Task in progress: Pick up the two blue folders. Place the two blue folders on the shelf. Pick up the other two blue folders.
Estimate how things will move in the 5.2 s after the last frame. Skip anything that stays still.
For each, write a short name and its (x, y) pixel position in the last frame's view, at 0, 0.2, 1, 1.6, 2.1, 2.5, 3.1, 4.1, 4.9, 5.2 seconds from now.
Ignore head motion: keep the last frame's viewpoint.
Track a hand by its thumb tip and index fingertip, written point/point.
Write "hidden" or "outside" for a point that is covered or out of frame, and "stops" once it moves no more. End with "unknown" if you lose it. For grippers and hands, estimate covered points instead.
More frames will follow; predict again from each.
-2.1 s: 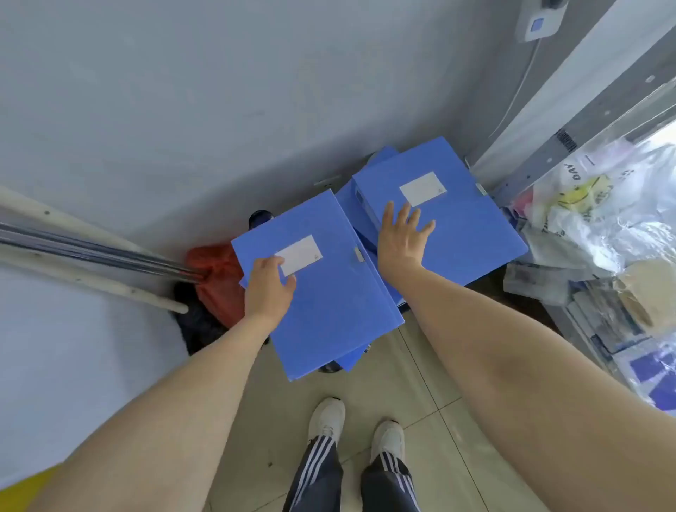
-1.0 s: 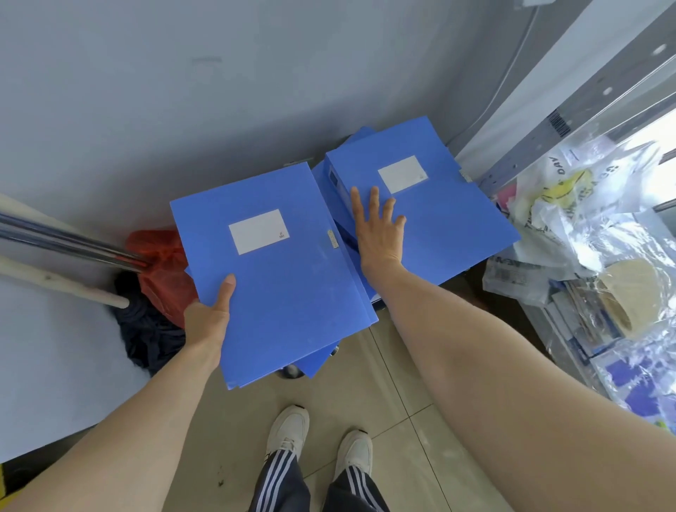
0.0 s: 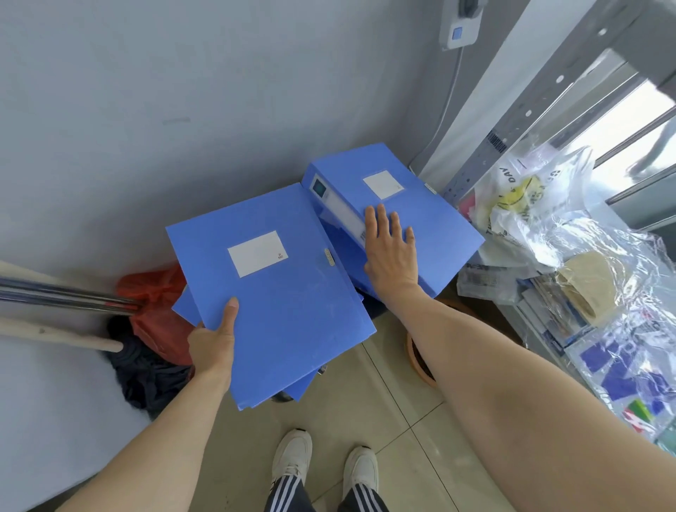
blue box folder with green logo: (272, 292) (279, 264) hidden hidden outside outside outside hidden hidden hidden
blue box folder with green logo: (396, 216) (400, 192) hidden hidden hidden hidden hidden hidden hidden hidden
thin blue folder with red logo: (300, 387) (300, 387) (300, 387) (300, 387) (300, 387) (300, 387) (300, 387) (300, 387) (269, 310) (262, 308)
blue box folder with green logo: (349, 253) (349, 253) (349, 253) (349, 253) (349, 253) (349, 253) (349, 253) (349, 253) (349, 253) (357, 228)
left hand: (236, 299)/(234, 317) (240, 272)/(232, 288) outside outside outside outside outside (314, 254)/(317, 258) (252, 329)/(249, 346) (250, 324)/(251, 328)
right hand: (378, 257)/(375, 209) (393, 236)/(396, 181) unknown

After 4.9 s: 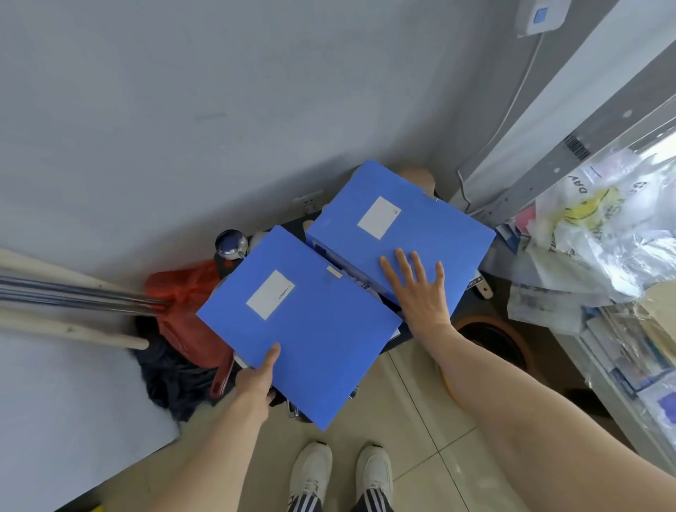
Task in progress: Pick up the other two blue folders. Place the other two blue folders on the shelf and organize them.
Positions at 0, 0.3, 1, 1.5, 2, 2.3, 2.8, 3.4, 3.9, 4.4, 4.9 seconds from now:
thin blue folder with red logo: (299, 322) (295, 321) (339, 209) hidden hidden hidden hidden hidden hidden hidden hidden
blue box folder with green logo: (401, 234) (401, 239) (426, 166) outside hidden hidden outside outside outside outside outside
left hand: (280, 344)/(276, 360) (279, 340)/(279, 343) (303, 274)/(290, 255) outside unknown
right hand: (411, 311)/(389, 258) (407, 307)/(392, 256) (447, 248)/(471, 182) unknown

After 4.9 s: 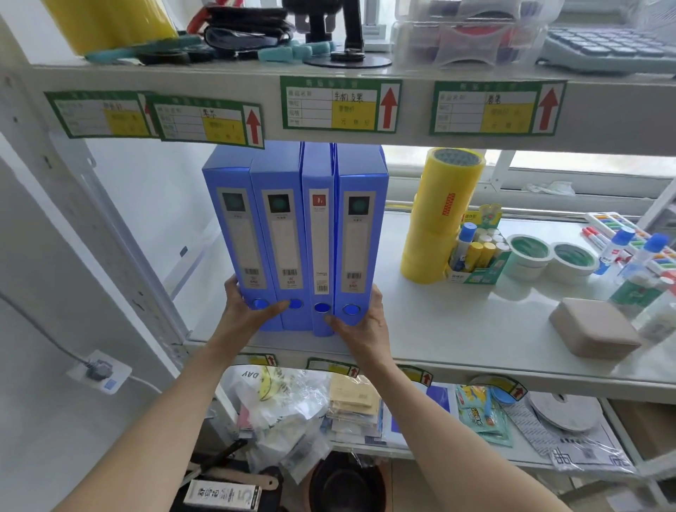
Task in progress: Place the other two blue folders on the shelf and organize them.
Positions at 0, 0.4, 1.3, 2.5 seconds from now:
blue box folder with green logo: (283, 236) (277, 239) (277, 236) (266, 244)
left hand: (288, 302)/(255, 274) (285, 297)/(253, 272) (280, 297)/(257, 265) (270, 240)/(230, 213)
right hand: (323, 313)/(359, 281) (323, 315)/(364, 283) (327, 312)/(367, 277) (343, 240)/(375, 213)

